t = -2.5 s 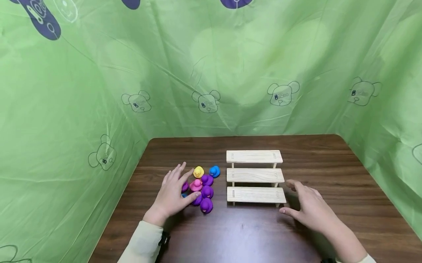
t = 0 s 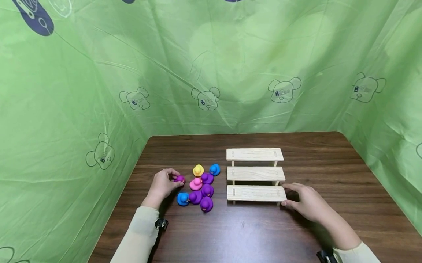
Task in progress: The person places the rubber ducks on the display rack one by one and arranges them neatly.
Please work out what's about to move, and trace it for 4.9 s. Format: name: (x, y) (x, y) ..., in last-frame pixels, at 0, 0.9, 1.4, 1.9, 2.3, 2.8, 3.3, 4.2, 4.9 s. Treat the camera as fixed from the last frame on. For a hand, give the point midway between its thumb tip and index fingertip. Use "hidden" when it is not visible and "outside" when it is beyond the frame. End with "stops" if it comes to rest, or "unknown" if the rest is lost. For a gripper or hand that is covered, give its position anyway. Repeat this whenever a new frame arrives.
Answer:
magenta-purple rubber duck: (179, 180) (181, 178) (186, 164) (205, 152) (221, 150) (239, 149) (251, 150) (271, 151) (271, 152)
left hand: (179, 181) (180, 178) (186, 163) (204, 151) (220, 148) (240, 148) (254, 148) (274, 150) (275, 151)

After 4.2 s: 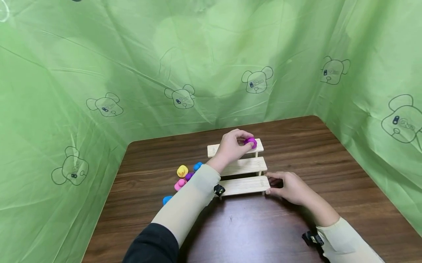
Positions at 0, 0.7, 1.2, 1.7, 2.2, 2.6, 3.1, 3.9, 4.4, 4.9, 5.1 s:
left hand: (253, 142) (253, 143) (250, 142) (232, 141) (206, 144) (189, 152) (178, 163) (178, 173) stops

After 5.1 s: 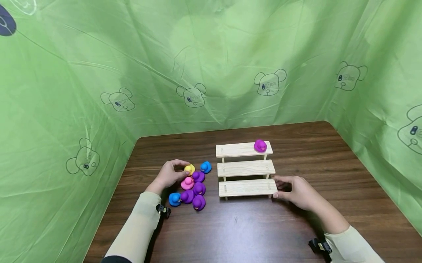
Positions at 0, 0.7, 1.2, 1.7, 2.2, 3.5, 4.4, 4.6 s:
yellow rubber duck: (190, 169) (188, 167) (190, 162) (193, 155) (199, 151) (221, 148) (233, 148) (236, 147)
left hand: (188, 170) (185, 167) (187, 161) (191, 153) (196, 150) (220, 146) (233, 145) (236, 145)

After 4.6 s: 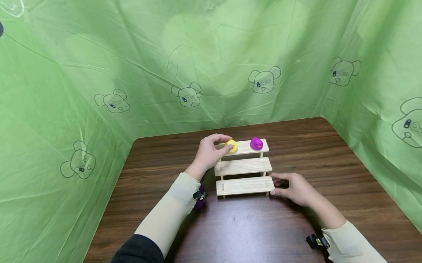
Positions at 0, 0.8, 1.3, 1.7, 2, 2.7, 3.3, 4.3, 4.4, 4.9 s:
left hand: (232, 143) (238, 144) (238, 144) (238, 145) (238, 145) (233, 141) (214, 142) (188, 167) (186, 170) (184, 180)

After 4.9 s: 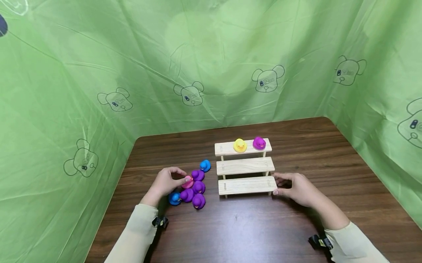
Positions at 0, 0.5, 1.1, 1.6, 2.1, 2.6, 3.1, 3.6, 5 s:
pink rubber duck: (188, 182) (186, 181) (185, 181) (185, 181) (185, 181) (184, 174) (185, 169) (188, 161) (206, 149)
left hand: (186, 179) (185, 180) (186, 181) (186, 181) (185, 181) (183, 174) (184, 167) (187, 161) (206, 147)

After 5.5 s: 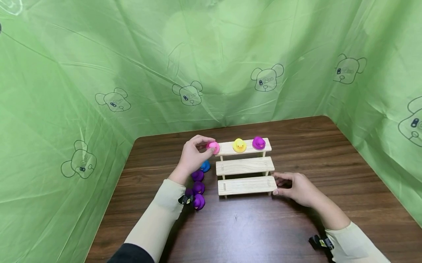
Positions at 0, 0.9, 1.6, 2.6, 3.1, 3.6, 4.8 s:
left hand: (214, 145) (222, 145) (222, 146) (217, 145) (205, 148) (202, 155) (204, 167)

